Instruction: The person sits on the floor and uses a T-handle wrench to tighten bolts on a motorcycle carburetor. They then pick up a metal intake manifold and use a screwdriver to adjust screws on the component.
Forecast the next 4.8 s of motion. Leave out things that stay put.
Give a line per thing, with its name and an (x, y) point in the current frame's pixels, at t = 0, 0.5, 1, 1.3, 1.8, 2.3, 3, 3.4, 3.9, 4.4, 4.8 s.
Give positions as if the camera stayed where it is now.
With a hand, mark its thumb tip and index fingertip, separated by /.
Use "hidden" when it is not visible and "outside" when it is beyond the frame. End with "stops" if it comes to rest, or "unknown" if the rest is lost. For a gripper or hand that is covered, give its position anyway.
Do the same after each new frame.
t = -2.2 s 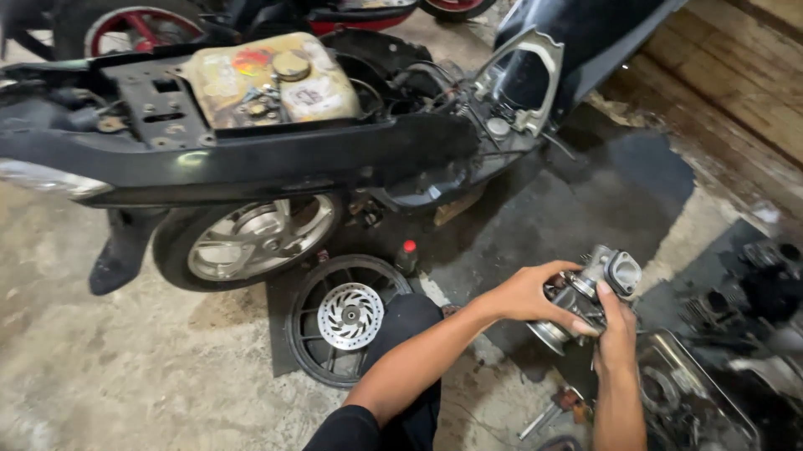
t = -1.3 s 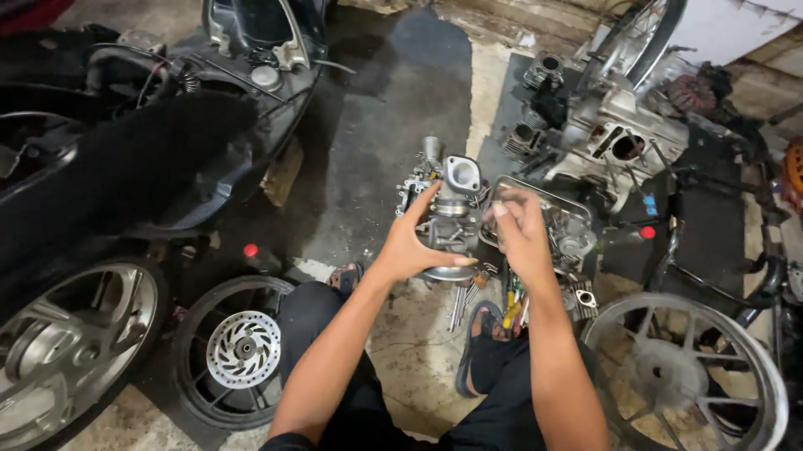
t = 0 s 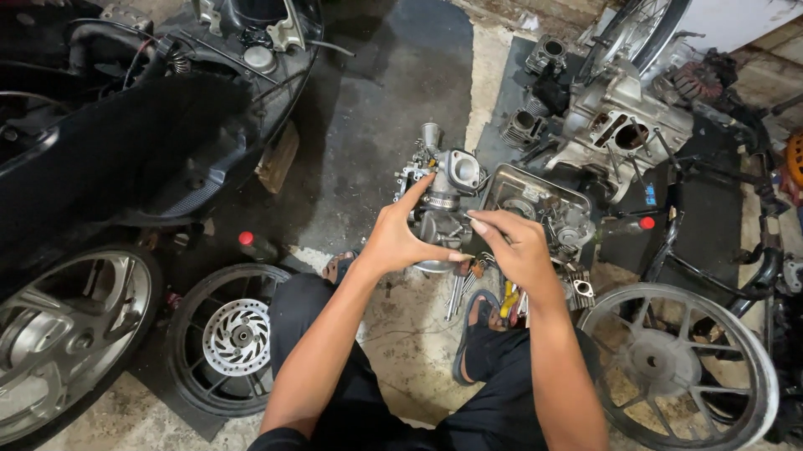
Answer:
silver carburetor with intake manifold: (445, 217) (445, 219) (448, 223) (445, 215) (441, 215) (442, 215) (437, 221) (430, 231) (431, 265) (427, 198) (435, 202)
small metal hex key: (465, 215) (467, 223) (486, 225) (473, 219) (469, 219) (469, 220) (461, 224) (458, 238) (464, 268) (464, 223) (467, 214)
left hand: (462, 263)/(434, 173) (458, 264)/(437, 178) (458, 269)/(440, 183) (459, 259)/(430, 172) (456, 259)/(427, 172) (455, 260)/(427, 174) (447, 268)/(426, 177) (439, 276)/(433, 188) (429, 284)/(455, 234) (439, 222)/(404, 168) (422, 202)/(412, 181)
right hand: (476, 220)/(466, 217) (480, 228)/(466, 218) (498, 227)/(486, 223) (485, 227)/(473, 223) (481, 224)/(468, 223) (482, 227)/(471, 225) (480, 230)/(467, 231) (476, 240)/(467, 241) (461, 270)/(481, 267) (480, 226)/(472, 217) (474, 217)/(466, 208)

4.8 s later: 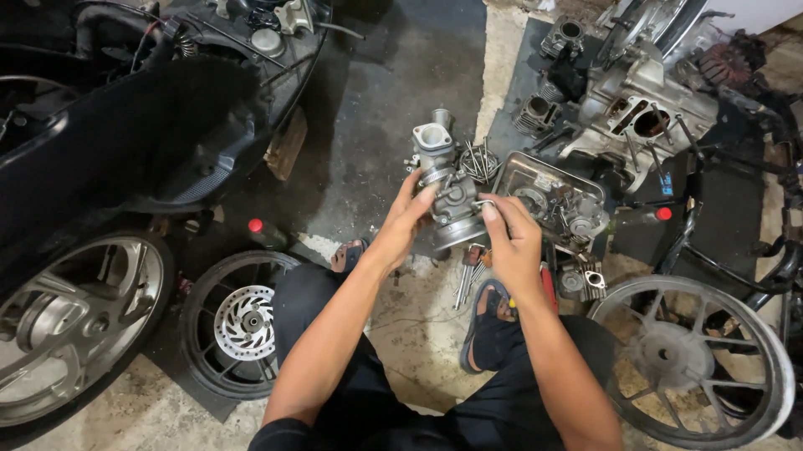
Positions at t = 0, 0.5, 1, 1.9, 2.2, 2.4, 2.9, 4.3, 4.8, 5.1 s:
silver carburetor with intake manifold: (448, 190) (441, 204) (435, 204) (420, 187) (420, 188) (422, 189) stops
small metal hex key: (481, 203) (474, 205) (469, 205) (447, 212) stops
left hand: (435, 190)/(424, 168) (437, 192)/(419, 183) (441, 197)/(421, 182) (425, 188)/(385, 181) (428, 183)/(377, 178) (425, 170)/(377, 170) (402, 166)/(388, 166) (419, 173)/(396, 172) (415, 170)/(390, 165) (416, 170)/(390, 166)
right hand: (488, 206)/(480, 197) (478, 208)/(470, 199) (475, 210)/(467, 200) (452, 217)/(446, 208) (451, 220)/(447, 211) (455, 218)/(450, 209) (456, 218)/(453, 209) (447, 226)/(444, 217) (450, 225)/(449, 221) (456, 220)/(448, 215)

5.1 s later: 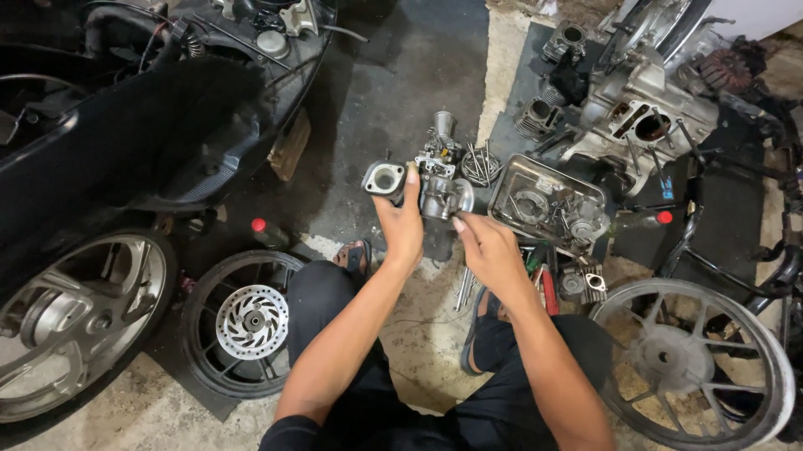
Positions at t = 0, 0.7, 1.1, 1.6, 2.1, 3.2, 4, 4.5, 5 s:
small metal hex key: (453, 217) (454, 215) (453, 215) (452, 216) (453, 218) (450, 223) (451, 226) (463, 227) (454, 233)
left hand: (419, 170)/(394, 167) (405, 170)/(378, 170) (406, 170)/(374, 171) (410, 172)/(381, 171) (409, 171)/(382, 170) (419, 173)/(397, 169) (425, 177)/(403, 171) (427, 187)/(414, 183) (412, 186)/(411, 185)
right hand: (459, 221)/(451, 216) (457, 221)/(450, 213) (455, 224)/(449, 214) (456, 223)/(450, 215) (457, 226)/(450, 220) (457, 230)/(452, 226) (455, 231)/(455, 228) (468, 226)/(461, 226) (461, 234)/(463, 234)

